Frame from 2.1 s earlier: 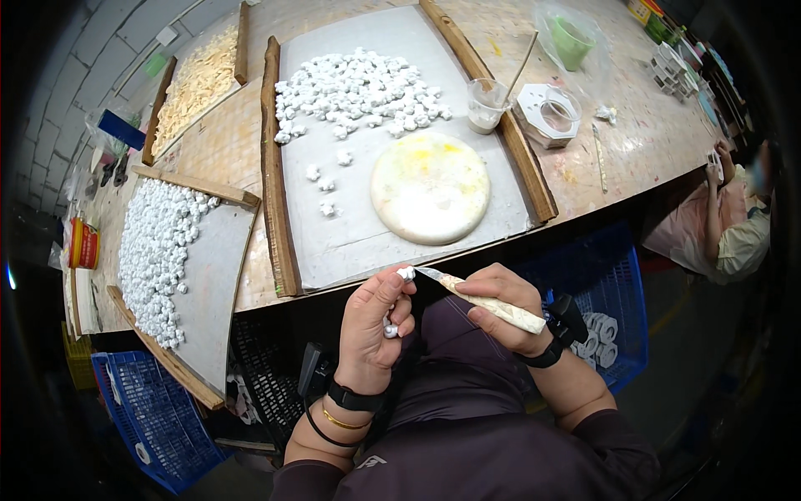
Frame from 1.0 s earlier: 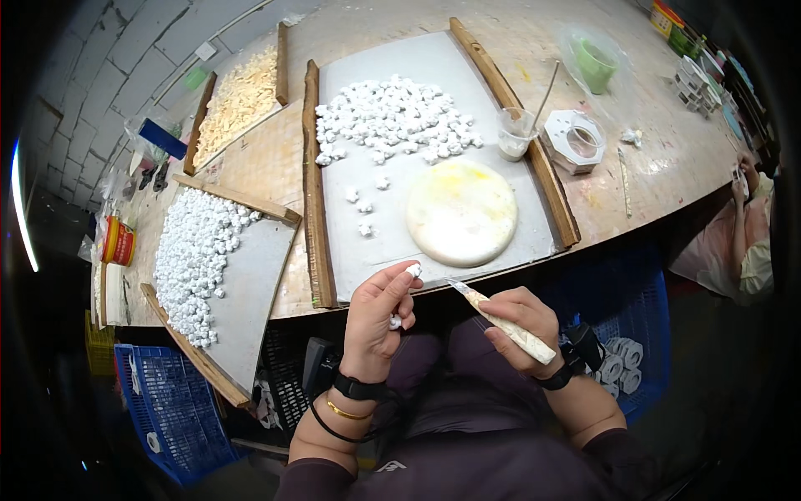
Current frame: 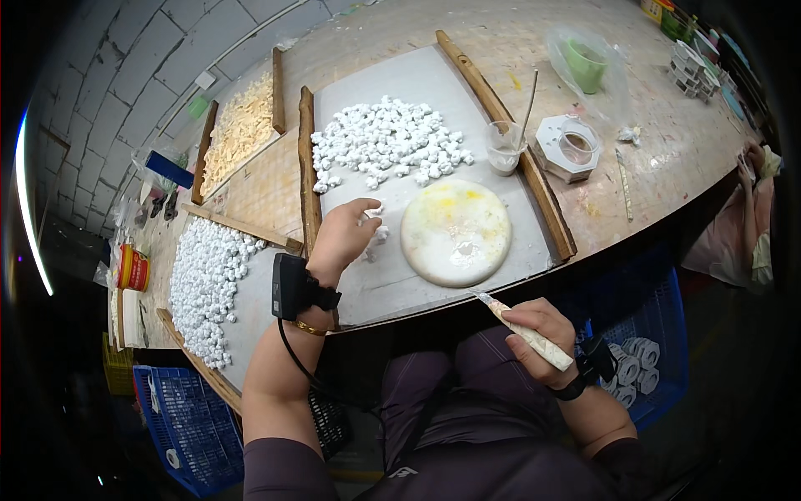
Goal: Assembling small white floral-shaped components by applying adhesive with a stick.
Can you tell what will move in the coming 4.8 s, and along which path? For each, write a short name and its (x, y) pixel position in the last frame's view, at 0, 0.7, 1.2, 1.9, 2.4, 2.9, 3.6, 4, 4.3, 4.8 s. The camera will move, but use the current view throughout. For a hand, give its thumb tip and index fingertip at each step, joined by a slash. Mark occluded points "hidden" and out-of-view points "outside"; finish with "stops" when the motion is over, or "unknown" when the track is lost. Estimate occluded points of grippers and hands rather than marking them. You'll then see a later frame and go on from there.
craft knife with cream wrapped handle: (526, 332) (521, 338) (515, 333) (516, 339) (525, 313) (512, 292) (511, 319) (497, 344) stops
small white flower piece: hidden (405, 308) (409, 315) (429, 317) (423, 319) (426, 315) (432, 306) stops
small white flower piece: hidden (389, 353) (397, 356) (408, 363) (407, 362) (409, 358) stops
left hand: (376, 223)/(375, 206) (406, 318)/(408, 294) (415, 323)/(412, 297) (419, 319)/(435, 308) (412, 316)/(428, 310) (418, 316)/(431, 307) (424, 310)/(430, 299) (424, 315)/(431, 303) stops
right hand: (510, 339)/(509, 317) (508, 348)/(505, 326) (496, 346)/(492, 332) (497, 352)/(493, 329) (510, 319)/(508, 293) (496, 293)/(498, 271) (511, 329)/(495, 305) (486, 356)/(480, 329) stops

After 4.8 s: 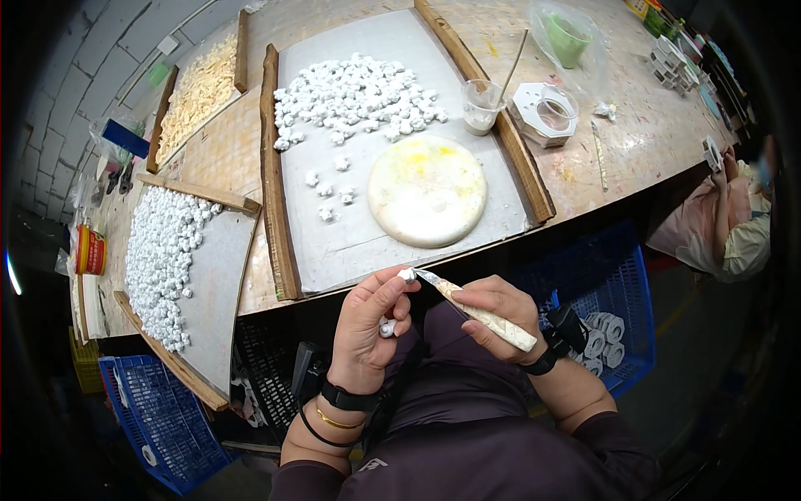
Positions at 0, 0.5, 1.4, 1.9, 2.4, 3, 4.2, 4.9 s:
craft knife with cream wrapped handle: (477, 311) (474, 312) (480, 314) (478, 315) (496, 304) (504, 301) (503, 311) (493, 255)
small white flower piece: (407, 274) (407, 274) (408, 277) (406, 277) (406, 278) (312, 174) (329, 178) (329, 178)
small white flower piece: hidden hidden hidden hidden hidden hidden (380, 272) (400, 276)
small white flower piece: (387, 327) (388, 328) (386, 330) (383, 331) (384, 332) hidden (359, 321) (382, 327)
left hand: (396, 279)/(404, 268) (398, 279)/(406, 268) (402, 285)/(407, 268) (398, 285)/(405, 269) (400, 286)/(405, 269) (311, 175)/(312, 169) (373, 278)/(379, 255) (387, 276)/(406, 261)
right hand: (465, 324)/(458, 295) (462, 326)/(456, 297) (467, 327)/(462, 300) (466, 328)/(461, 301) (489, 319)/(478, 290) (492, 312)/(486, 287) (492, 321)/(488, 296) (477, 256)/(476, 235)

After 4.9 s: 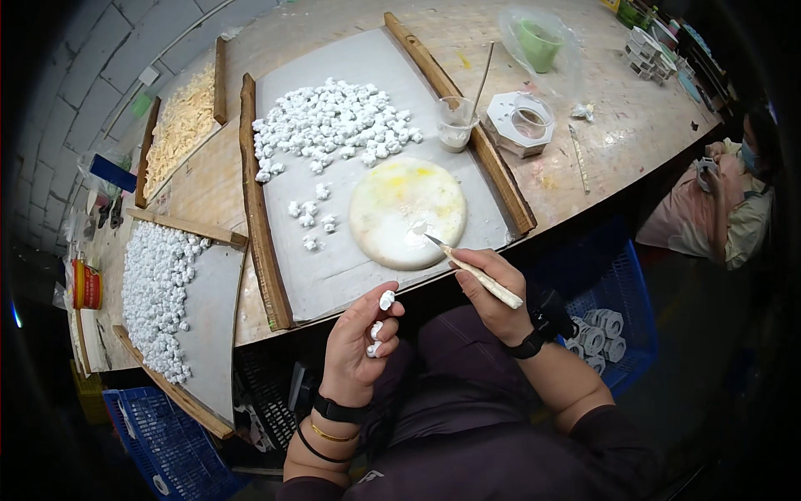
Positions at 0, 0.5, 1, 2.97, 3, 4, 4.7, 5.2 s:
craft knife with cream wrapped handle: (476, 272) (480, 266) (469, 315) (470, 321) (470, 321) (494, 309) (490, 312) (484, 312)
small white flower piece: (387, 299) (384, 295) (392, 294) (398, 296) (398, 296) (297, 186) (295, 194) (295, 194)
small white flower piece: hidden hidden hidden hidden hidden hidden (333, 276) (353, 300)
small white flower piece: (373, 349) (371, 347) (378, 349) (381, 352) (381, 351) hidden (327, 326) (344, 348)
left hand: (374, 301)/(392, 284) (378, 303)/(389, 282) (383, 299)/(398, 283) (390, 303)/(402, 287) (390, 303)/(402, 287) (298, 190)/(294, 179) (333, 284)/(340, 257) (346, 303)/(353, 288)
right hand: (461, 274)/(458, 253) (479, 264)/(462, 253) (461, 328)/(449, 302) (459, 330)/(449, 306) (460, 330)/(450, 306) (483, 320)/(477, 295) (483, 327)/(475, 302) (475, 326)/(468, 301)

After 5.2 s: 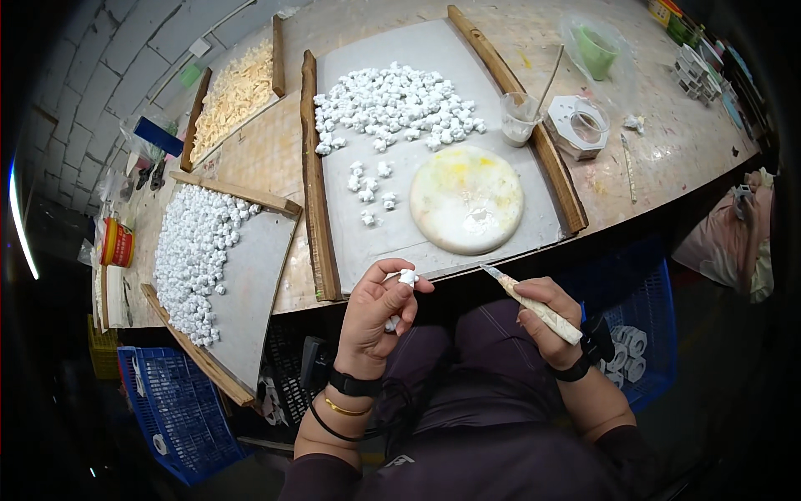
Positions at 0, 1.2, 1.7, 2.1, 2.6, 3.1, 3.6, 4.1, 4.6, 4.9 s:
craft knife with cream wrapped handle: (532, 303) (527, 256) (506, 305) (499, 312) (501, 316) (498, 316) (501, 317) (493, 319) (500, 314) (513, 311)
small white flower piece: (408, 277) (415, 269) (435, 270) (436, 272) (438, 271) (439, 272) (430, 267) (438, 271) (433, 264) (369, 206)
small white flower piece: (392, 324) (400, 314) (413, 316) (415, 317) (415, 318) (417, 318) (409, 314) hidden hidden hidden
left hand: (401, 279)/(409, 266) (399, 266)/(413, 262) (422, 269)/(430, 264) (424, 269)/(433, 266) (426, 269)/(430, 266) (430, 271)/(430, 267) (428, 269)/(422, 260) (431, 270)/(431, 264) (432, 271)/(425, 256) (374, 210)/(363, 200)
right hand: (522, 316)/(519, 290) (522, 260)/(510, 243) (492, 317)/(488, 290) (488, 323)/(480, 300) (490, 324)/(483, 304) (490, 320)/(483, 303) (492, 322)/(487, 305) (485, 320)/(478, 308) (492, 316)/(487, 302) (505, 314)/(500, 299)

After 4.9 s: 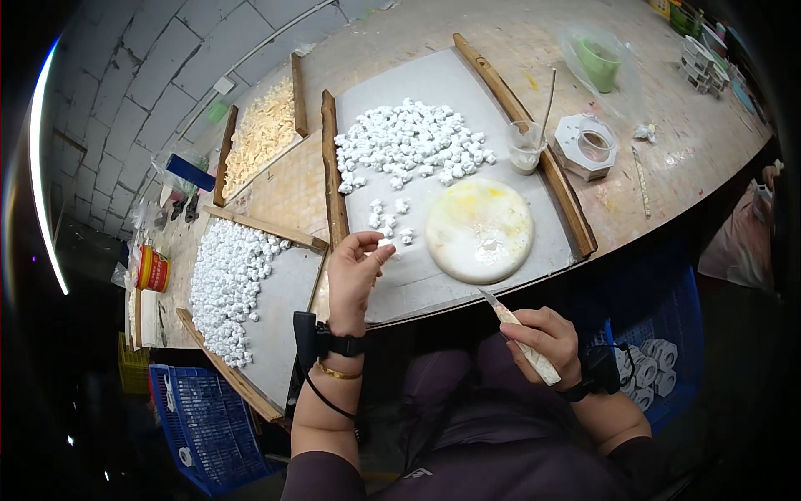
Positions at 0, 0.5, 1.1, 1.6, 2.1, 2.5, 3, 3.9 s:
craft knife with cream wrapped handle: (521, 337) (529, 338) (538, 341) (525, 338) (524, 334) (527, 333) (526, 338) (506, 354)
small white flower piece: (386, 243) (374, 221) stops
small white flower piece: hidden hidden (450, 315) (434, 307) (434, 310) (430, 307) (439, 305) (452, 309)
left hand: (392, 246)/(382, 237) (358, 219)/(356, 217) (448, 320)/(458, 295) (436, 315)/(434, 290) (436, 316)/(435, 291) (417, 305)/(437, 293) (424, 304)/(438, 294) (434, 310)/(454, 301)
right hand: (515, 340)/(506, 327) (521, 342)/(515, 327) (528, 345)/(526, 328) (517, 345)/(513, 327) (516, 340)/(512, 322) (518, 339)/(515, 322) (517, 344)/(513, 326) (495, 364)/(491, 343)

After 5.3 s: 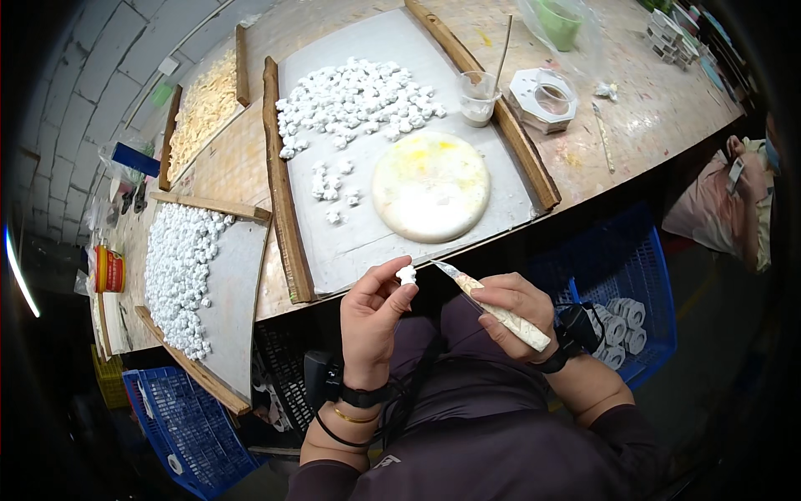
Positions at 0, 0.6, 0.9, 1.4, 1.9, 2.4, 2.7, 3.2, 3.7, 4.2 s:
craft knife with cream wrapped handle: (493, 306) (501, 304) (502, 305) (503, 307) (503, 309) (508, 299) (513, 290) (530, 286) (523, 287) (524, 325)
small white flower piece: (407, 274) (413, 286) (381, 271) (378, 269) (368, 268) (369, 262) (333, 182) hidden hidden hidden
left hand: (416, 289)/(406, 263) (422, 295)/(409, 281) (357, 258)/(387, 273) (352, 264)/(385, 269) (376, 278)/(364, 259) (379, 268)/(361, 253) (342, 191)/(328, 177) (321, 170)/(316, 156) (227, 281)/(216, 269) (200, 293)/(184, 285)
right hand: (485, 318)/(478, 293) (492, 315)/(486, 292) (494, 317)/(489, 295) (497, 318)/(491, 296) (497, 319)/(492, 298) (501, 312)/(496, 288) (503, 300)/(498, 276) (520, 298)/(518, 273) (512, 299)/(509, 275) (513, 335)/(512, 312)

